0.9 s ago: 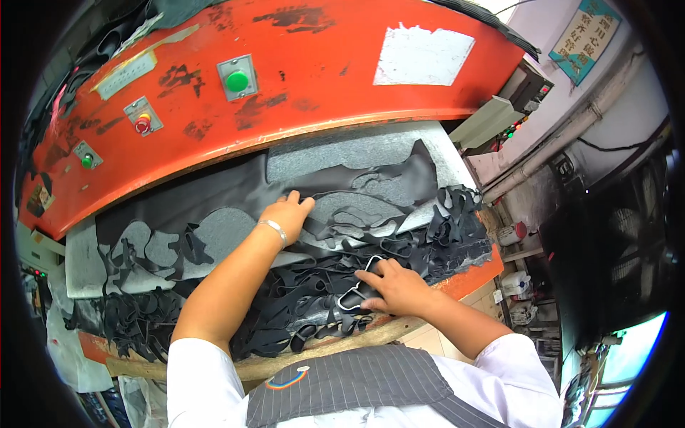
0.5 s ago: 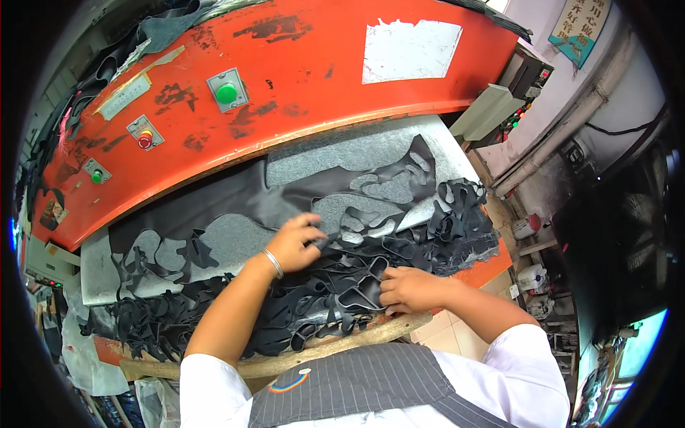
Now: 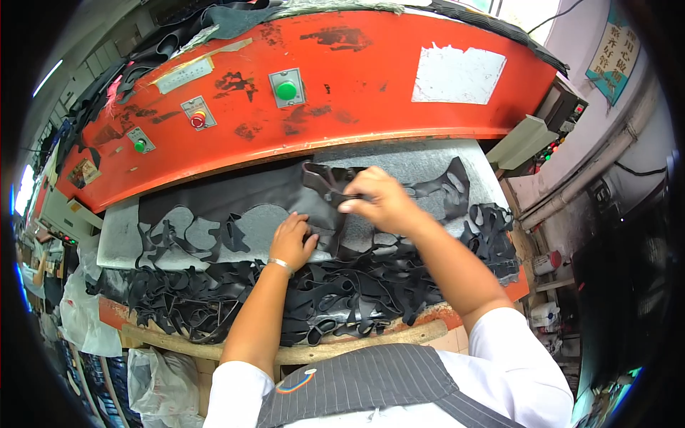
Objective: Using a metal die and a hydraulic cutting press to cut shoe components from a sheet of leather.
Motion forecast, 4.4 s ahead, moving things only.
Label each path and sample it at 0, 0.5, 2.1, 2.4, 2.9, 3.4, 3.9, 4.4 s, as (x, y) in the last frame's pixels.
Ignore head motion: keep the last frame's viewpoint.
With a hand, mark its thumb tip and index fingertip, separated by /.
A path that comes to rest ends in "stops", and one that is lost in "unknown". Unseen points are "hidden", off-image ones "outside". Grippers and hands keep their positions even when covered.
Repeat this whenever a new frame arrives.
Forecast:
large T-shaped metal cutting die: (330, 184) (323, 198) hidden (320, 194) (330, 185) (282, 275) (265, 302) (265, 302)
small curved metal cutting die: (320, 330) (320, 330) (318, 320) (318, 316) (367, 168) (368, 171) hidden hidden
sliding press table with cutting board and wooden handle: (305, 255) (305, 255) (291, 252) (307, 247) (301, 257) stops
left hand: (316, 238)/(311, 229) (301, 219)/(297, 209) (283, 347)/(279, 341) (282, 343)/(276, 336) (331, 217)/(319, 169) (297, 303)/(271, 258) (165, 209)/(150, 201) (151, 235)/(147, 226)
right hand: (346, 213)/(353, 200) (344, 217)/(341, 189) (324, 333)/(316, 310) (327, 327)/(326, 305) (370, 177)/(374, 160) (368, 182)/(374, 164) (321, 172)/(335, 139) (301, 143)/(316, 124)

